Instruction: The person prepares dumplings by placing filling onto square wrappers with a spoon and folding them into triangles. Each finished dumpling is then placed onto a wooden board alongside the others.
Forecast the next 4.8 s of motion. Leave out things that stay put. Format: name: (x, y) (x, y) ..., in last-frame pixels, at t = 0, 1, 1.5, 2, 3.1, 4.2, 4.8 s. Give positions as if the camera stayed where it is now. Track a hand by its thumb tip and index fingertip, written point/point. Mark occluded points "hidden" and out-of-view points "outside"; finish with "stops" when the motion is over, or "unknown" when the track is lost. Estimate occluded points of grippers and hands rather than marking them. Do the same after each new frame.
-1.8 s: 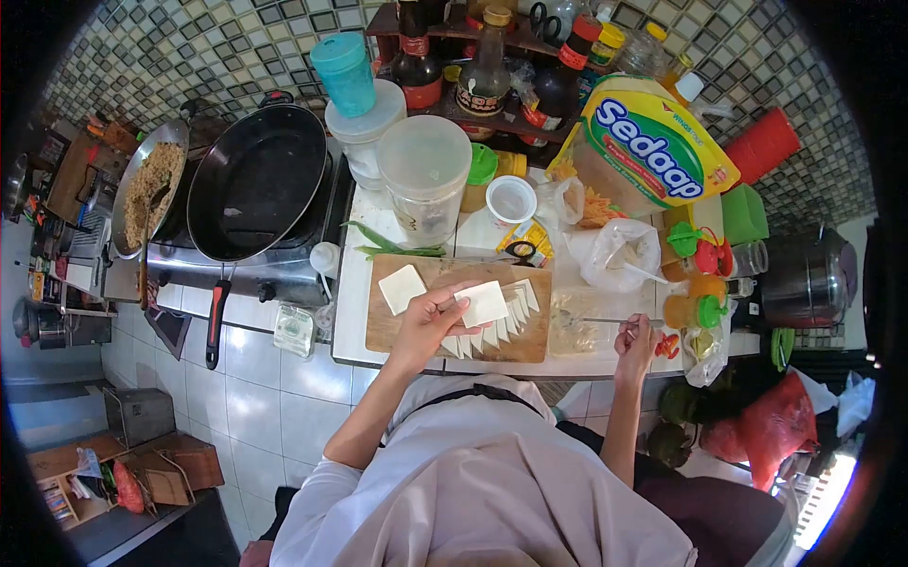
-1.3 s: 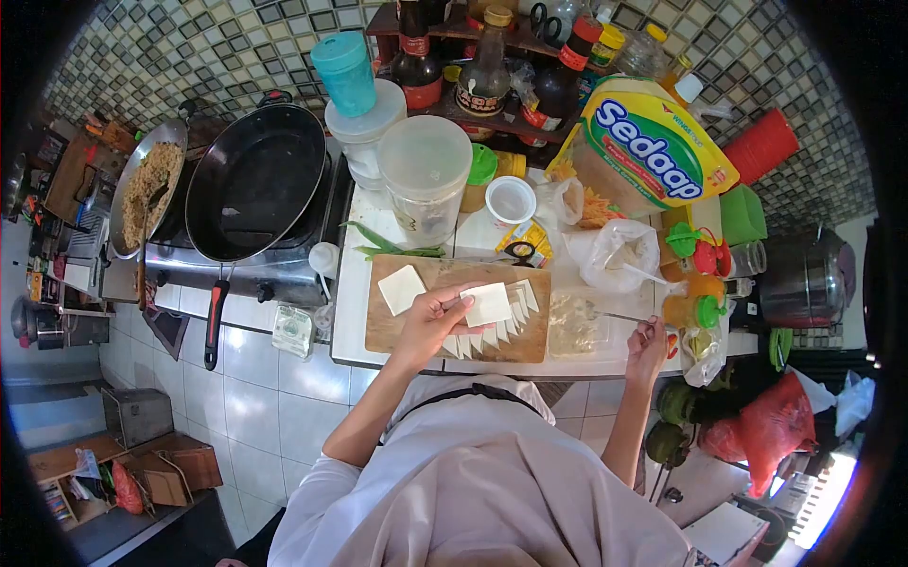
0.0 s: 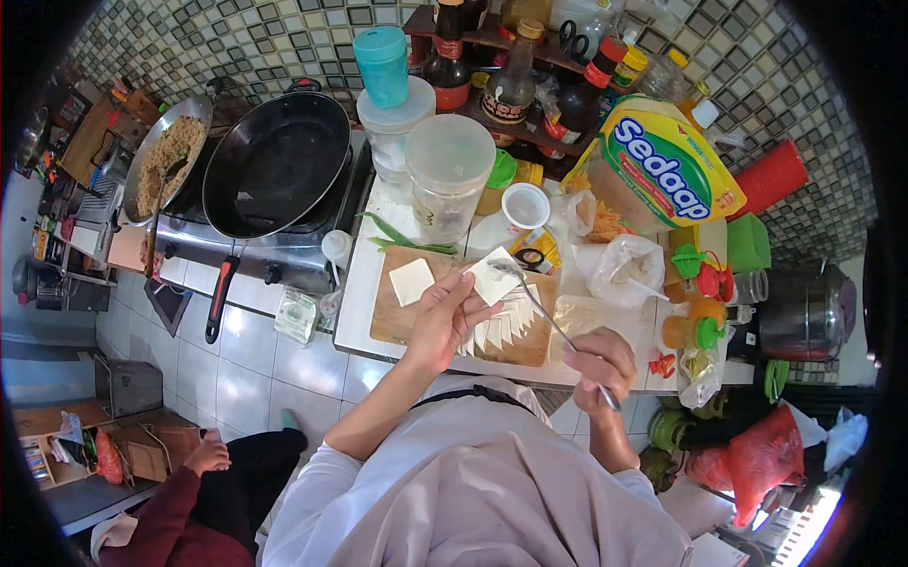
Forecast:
metal spoon: (556, 326) (544, 325) (544, 317) (562, 310) (602, 335) (616, 336) (616, 336)
left hand: (469, 272)/(489, 270) (459, 270)/(479, 268) (455, 269)/(473, 261) (460, 268)/(478, 264) (457, 274)/(483, 268) (496, 308)/(496, 278) (485, 304)/(490, 284)
right hand: (579, 383)/(570, 357) (572, 379)/(564, 363) (577, 368)/(566, 352) (592, 343)/(583, 342) (602, 317)/(607, 317) (507, 299)/(514, 290) (504, 294)/(513, 285)

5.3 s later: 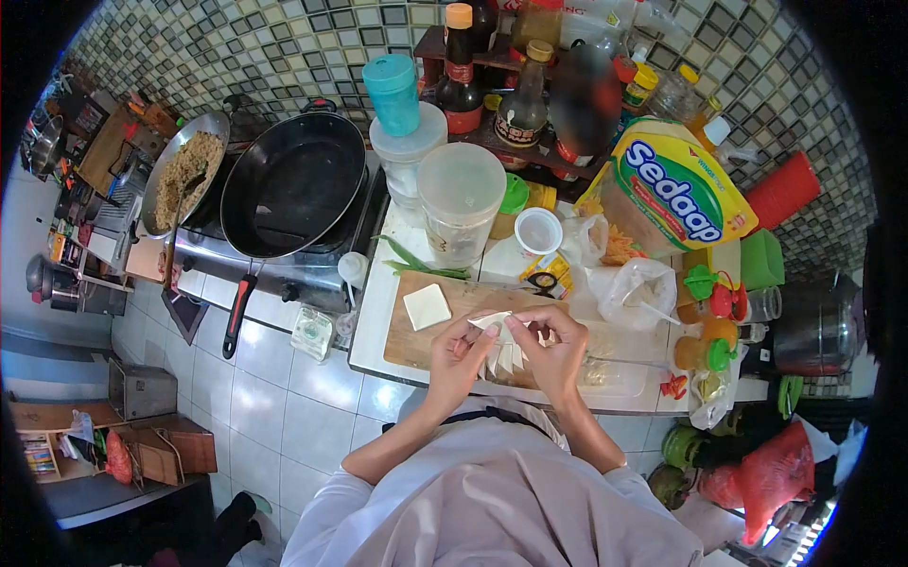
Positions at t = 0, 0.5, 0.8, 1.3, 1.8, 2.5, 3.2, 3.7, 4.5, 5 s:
square dumpling wrapper: (492, 322) (497, 325) (497, 330) (496, 321) (498, 328) (489, 331) (436, 362) (441, 352) stops
left hand: (493, 330)/(497, 312) (490, 319)/(497, 328) (479, 313)/(497, 324) (503, 340)/(507, 345) (505, 351)/(513, 350) (491, 339)/(492, 344) (377, 300)/(383, 297) (392, 301)/(395, 295) (425, 320)/(411, 292) (427, 313)/(415, 298)
right hand: (513, 323)/(518, 320) (513, 325)/(525, 300) (513, 330)/(520, 305) (516, 329)/(522, 309) (517, 327)/(524, 309) (507, 336)/(513, 316) (447, 364)/(440, 345) (457, 354)/(449, 338) (486, 360)/(490, 332) (664, 370)/(679, 363)

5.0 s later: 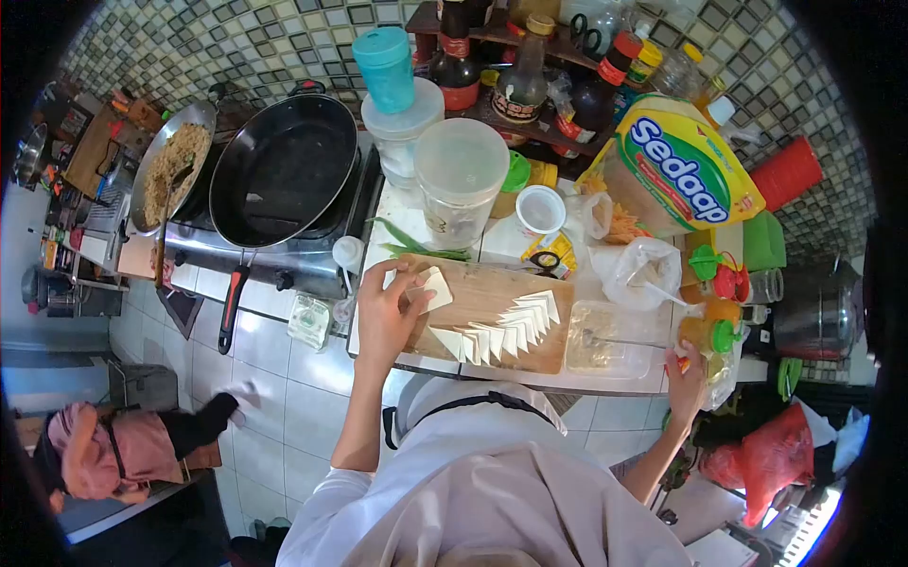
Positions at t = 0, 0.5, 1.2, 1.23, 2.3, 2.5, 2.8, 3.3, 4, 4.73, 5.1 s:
metal spoon: (630, 343) (630, 338) (642, 347) (640, 347) (636, 345) (627, 349) (634, 348) (654, 357) (634, 351) (647, 384) (650, 361)
square dumpling wrapper: (434, 288) (407, 277) (431, 284) (431, 285) (438, 290) (440, 291) (437, 291) (439, 290) (442, 289) (464, 296) (456, 301)
left hand: (428, 297)/(415, 283) (391, 275)/(387, 270) (408, 278)/(424, 269) (409, 277)/(425, 270) (420, 279)/(434, 275) (421, 281)/(435, 278) (417, 281)/(431, 278) (419, 280)/(433, 276) (421, 280)/(434, 272) (442, 283)/(458, 282) (436, 289)/(451, 287)
right hand: (671, 352)/(685, 345) (668, 331)/(663, 332) (686, 339)/(670, 346) (685, 339)/(669, 346) (678, 332)/(660, 341) (667, 340)/(649, 350) (669, 353)/(650, 357) (683, 343)/(670, 358) (665, 331)/(651, 348) (694, 388)/(672, 386) (703, 355)/(680, 357)

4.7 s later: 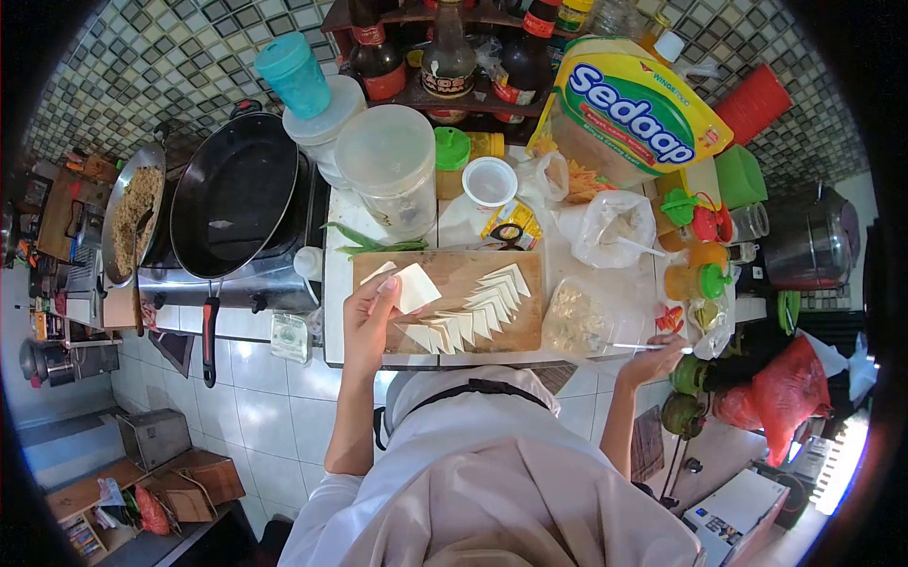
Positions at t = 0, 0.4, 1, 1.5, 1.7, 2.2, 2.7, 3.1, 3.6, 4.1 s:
metal spoon: (636, 346) (634, 321) (640, 320) (625, 320) (637, 314) (622, 311) (646, 311) (655, 308) (638, 315) (688, 308)
square dumpling wrapper: (414, 288) (409, 294) (417, 292) (417, 293) (414, 294) (420, 294) (456, 295) (519, 304) (509, 302) (549, 303)
left hand: (390, 279)/(410, 274) (386, 286)/(404, 280) (392, 282)/(409, 277) (394, 286)/(410, 280) (393, 287)/(408, 280) (396, 286)/(412, 279) (436, 288)/(457, 278) (500, 301)/(520, 293) (487, 300)/(508, 288) (528, 296)/(543, 294)
right hand: (688, 341)/(664, 343) (692, 306)/(667, 311) (695, 328)/(672, 327) (675, 313)/(657, 309) (685, 315)/(666, 313) (666, 299)/(649, 311) (700, 307)/(682, 312) (716, 300)/(696, 303) (691, 290)/(672, 300) (744, 299)/(725, 303)

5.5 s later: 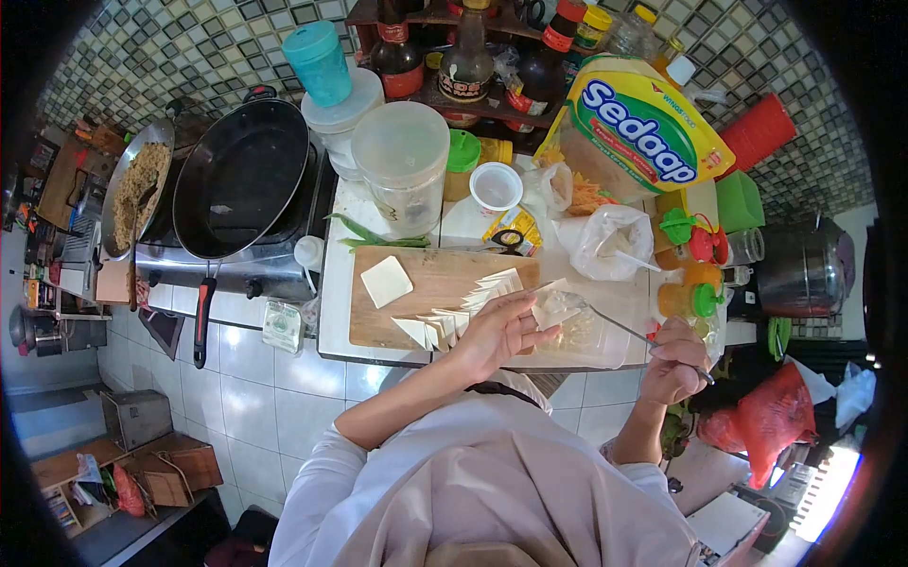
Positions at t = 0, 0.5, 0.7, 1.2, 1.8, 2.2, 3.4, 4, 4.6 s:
metal spoon: (631, 330) (646, 315) (641, 313) (668, 315) (623, 332) (621, 321) stops
square dumpling wrapper: (553, 305) (553, 305) (554, 305) (551, 304) (527, 283) (517, 276) (493, 279) (489, 283) (490, 286)
left hand: (533, 296)/(540, 300) (529, 296)/(542, 297) (529, 295)/(544, 295) (528, 295)/(541, 296) (501, 277)/(521, 271) (486, 272)/(511, 266) (501, 298)/(500, 257) (494, 295)/(501, 267) (483, 289)/(491, 266)
right hand: (691, 387)/(660, 349) (713, 370)/(678, 338) (711, 359)/(678, 341) (750, 345)/(719, 329) (675, 332)/(655, 330) (659, 315)/(679, 321) (512, 288)/(525, 278) (513, 279)/(528, 266) (502, 286)/(508, 278)

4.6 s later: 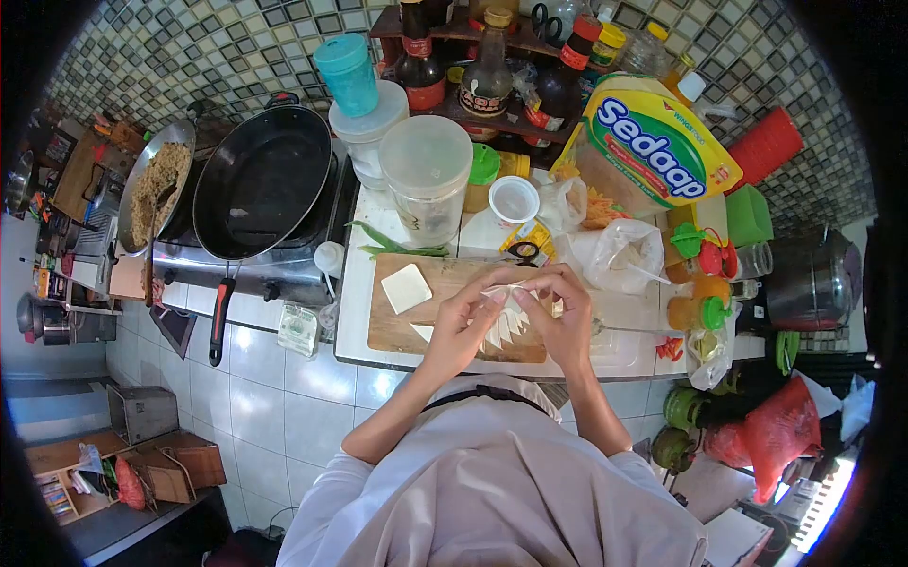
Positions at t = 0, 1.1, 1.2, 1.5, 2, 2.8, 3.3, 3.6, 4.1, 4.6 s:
square dumpling wrapper: (508, 295) (504, 291) (504, 291) (504, 298) (482, 303) (483, 294) (488, 281) (501, 278) (492, 288) (492, 288)
left hand: (501, 298)/(508, 276) (508, 302)/(519, 313) (508, 303)/(519, 315) (515, 317)/(523, 329) (444, 320)/(452, 319) (409, 296)/(397, 274) stops
right hand: (519, 295)/(525, 288) (524, 296)/(526, 296) (523, 298)/(526, 297) (524, 303)/(527, 304) (493, 306)/(499, 303) (493, 295)/(493, 291) (505, 281)/(511, 278) (514, 285)/(515, 280) (522, 286)/(523, 280) (608, 304)/(610, 297)

